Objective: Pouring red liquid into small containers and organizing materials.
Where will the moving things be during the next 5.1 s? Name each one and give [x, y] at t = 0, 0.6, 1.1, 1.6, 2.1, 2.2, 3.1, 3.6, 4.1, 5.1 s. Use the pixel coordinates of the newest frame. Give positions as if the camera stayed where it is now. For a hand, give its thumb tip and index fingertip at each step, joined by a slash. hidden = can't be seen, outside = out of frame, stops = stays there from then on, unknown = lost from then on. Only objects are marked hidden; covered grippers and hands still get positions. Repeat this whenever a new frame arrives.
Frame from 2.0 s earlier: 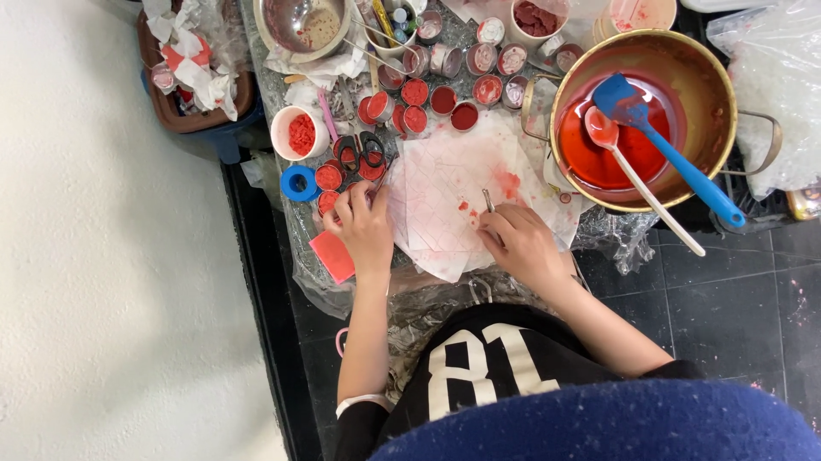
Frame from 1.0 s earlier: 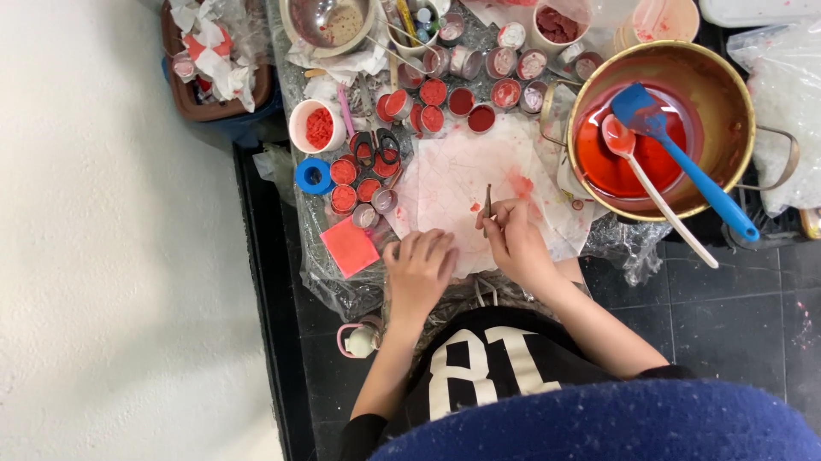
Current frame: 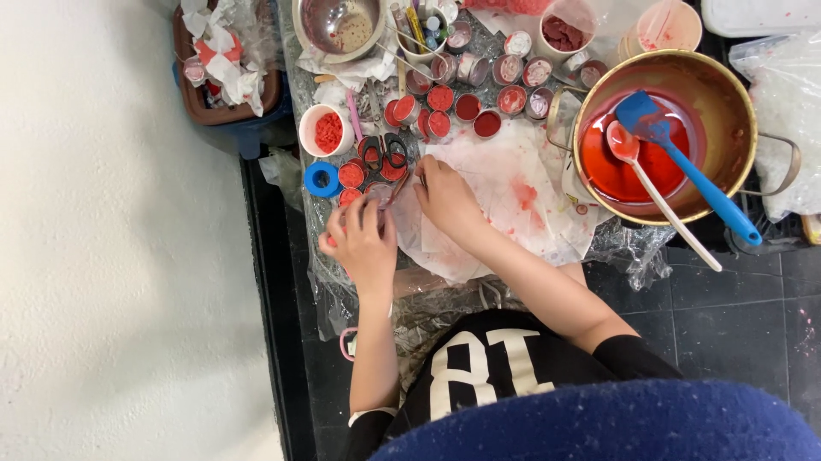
white plastic tray lined with paper: [763, 15] [763, 15] [763, 15] [780, 19] [791, 2] [792, 1] outside [556, 99] [425, 295] [457, 300]
small metal tin with wax residue: [380, 196] [372, 187] [362, 207] stops
left hand: [384, 211]/[375, 201] [390, 211]/[382, 189] [515, 139]/[518, 116] [685, 63]/[689, 49] [715, 34]/[683, 28] [717, 32]/[684, 26] outside [418, 137]/[415, 108] [339, 344]/[331, 318] [359, 314]/[361, 299]
right hand: [416, 185]/[424, 170] [432, 196]/[429, 171] [649, 271]/[640, 220] outside outside outside unknown

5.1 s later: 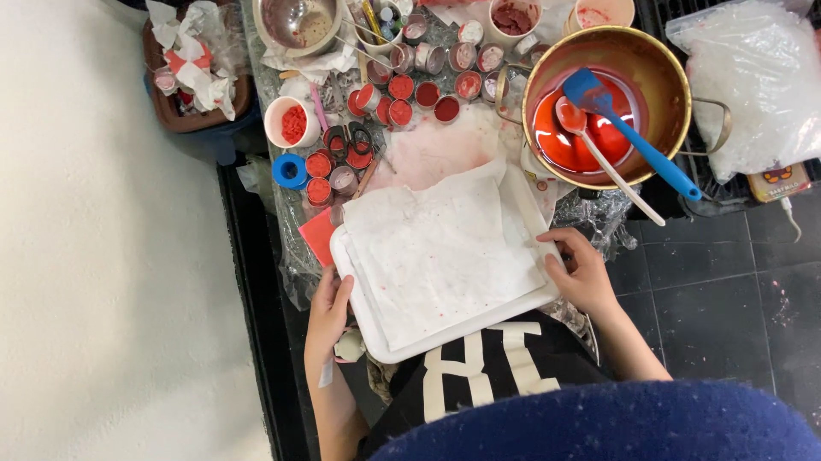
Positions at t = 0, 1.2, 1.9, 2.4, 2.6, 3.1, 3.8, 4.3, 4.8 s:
small tin of red wax: [318, 191] [318, 191] [319, 190] [378, 119] [437, 68] [461, 50] [450, 65] stops
left hand: [351, 277]/[352, 265] [348, 206]/[311, 183] [330, 204]/[311, 177] [393, 144]/[379, 106] [435, 104]/[438, 61] [450, 76]/[453, 42] [447, 89]/[445, 50] [327, 173]/[330, 146] [327, 194]/[320, 159]
right hand: [547, 260]/[542, 240] [546, 253]/[549, 219] [545, 255]/[549, 221] [544, 257]/[549, 223] [545, 259]/[549, 224] [544, 258]/[547, 226] [545, 255]/[548, 223] [548, 253]/[550, 217] [547, 252]/[547, 215]

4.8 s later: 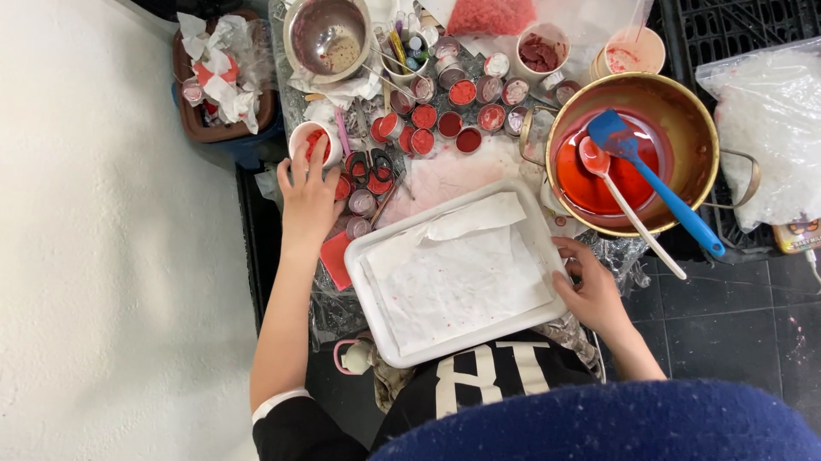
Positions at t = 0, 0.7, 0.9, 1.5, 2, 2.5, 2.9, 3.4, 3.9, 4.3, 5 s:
small tin of red wax: [340, 187] [414, 120] [437, 111] [470, 99] [490, 91] [470, 90] stops
small tin of red wax: hidden hidden hidden hidden hidden [401, 123] [368, 109] [380, 105] stops
small tin of red wax: [359, 169] [359, 169] [359, 169] [359, 169] [359, 169] [359, 169] [359, 169] [359, 169] [359, 169] [364, 167] [340, 119]
left hand: [339, 206]/[334, 172] [413, 139]/[412, 103] [422, 119]/[435, 97] [467, 120]/[467, 83] [483, 140]/[492, 104] [399, 148]/[393, 114] [372, 131]/[363, 97] [379, 126]/[367, 80] [355, 190]/[343, 168] [360, 186]/[358, 136] [359, 133]/[344, 103]

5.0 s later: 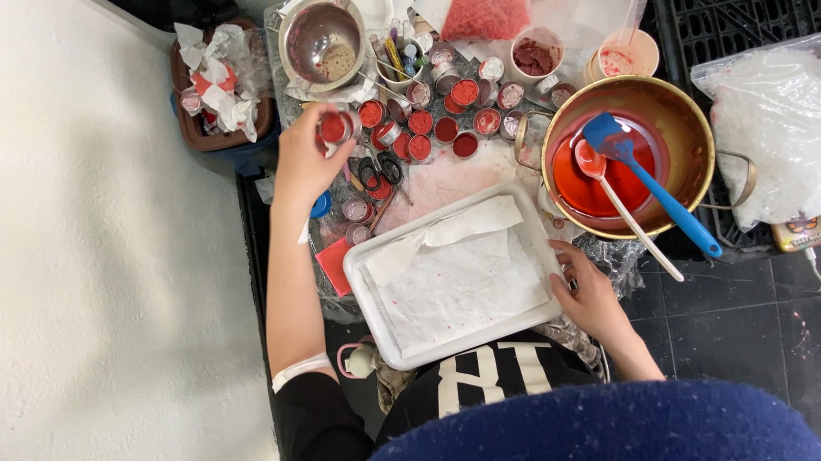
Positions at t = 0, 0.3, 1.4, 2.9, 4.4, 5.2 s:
small tin of red wax: [333, 128] [367, 92] stops
small tin of red wax: [378, 188] [378, 188] [378, 188] [332, 166] [357, 140] [357, 140]
small metal tin with wax residue: [357, 209] [357, 209] [357, 209] [357, 209] [341, 112] [345, 105]
small metal tin with wax residue: [358, 234] [358, 234] [358, 234] [358, 234] [358, 234] [439, 92]
left hand: [354, 140]/[337, 111] [374, 107]/[364, 74] [371, 191]/[353, 169] [354, 169]/[332, 153] [348, 122]/[336, 88] [459, 96]/[443, 88]

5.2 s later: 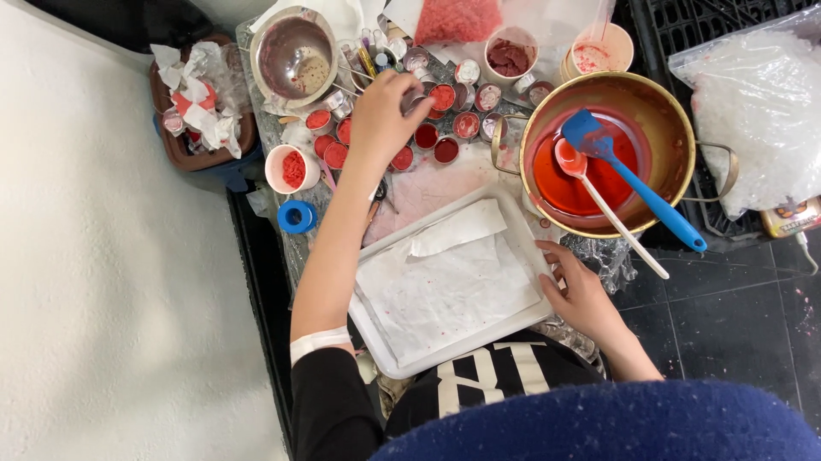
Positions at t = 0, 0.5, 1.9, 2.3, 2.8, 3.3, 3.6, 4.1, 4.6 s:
white plastic tray lined with paper: [445, 280] [447, 280] [445, 269] [429, 245] [396, 196] [401, 187] [409, 191] [412, 188] [402, 193]
pink square silicone mold: [321, 280] [321, 280] [321, 280] [321, 280] [335, 288] stops
left hand: [432, 103]/[416, 97] [444, 119]/[426, 104] [418, 157]/[398, 117] [317, 291]/[300, 271] [340, 273]/[307, 250] [326, 277]/[316, 265] [324, 279]/[319, 268] [325, 290]/[323, 275] [321, 280]/[322, 270]
right hand: [540, 280]/[540, 242] [541, 280]/[541, 242] [538, 280]/[543, 244] [532, 269]/[539, 240] [504, 243]/[511, 217] [504, 236]/[510, 212] [506, 239]/[512, 216] [498, 243]/[505, 223] [500, 247]/[504, 226]

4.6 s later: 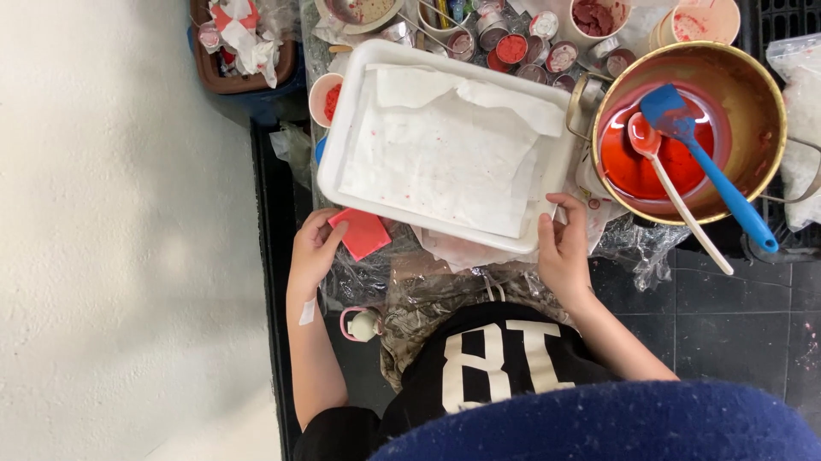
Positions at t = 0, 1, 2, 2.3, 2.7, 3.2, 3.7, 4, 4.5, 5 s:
white plastic tray lined with paper: [449, 146] outside [406, 27] stops
pink square silicone mold: [361, 233] [368, 223] [372, 231] [377, 238] [405, 245] [444, 215] [454, 220] [461, 215] [473, 224] [477, 214]
left hand: [344, 224]/[345, 215] [356, 214]/[351, 208] [345, 213]/[360, 214] [348, 209]/[362, 209] [353, 210]/[356, 206] [406, 221]/[406, 200] [445, 202]/[443, 188] [454, 200]/[452, 186] [461, 203]/[464, 190] [447, 200]/[445, 191]
right hand: [542, 218]/[551, 198] outside [378, 221]/[368, 204] [394, 222]/[386, 216] [422, 233]/[411, 226] [462, 207]/[464, 206] [470, 213]/[467, 211] [476, 209]/[474, 205] [486, 210]/[485, 203] [494, 201]/[493, 196]

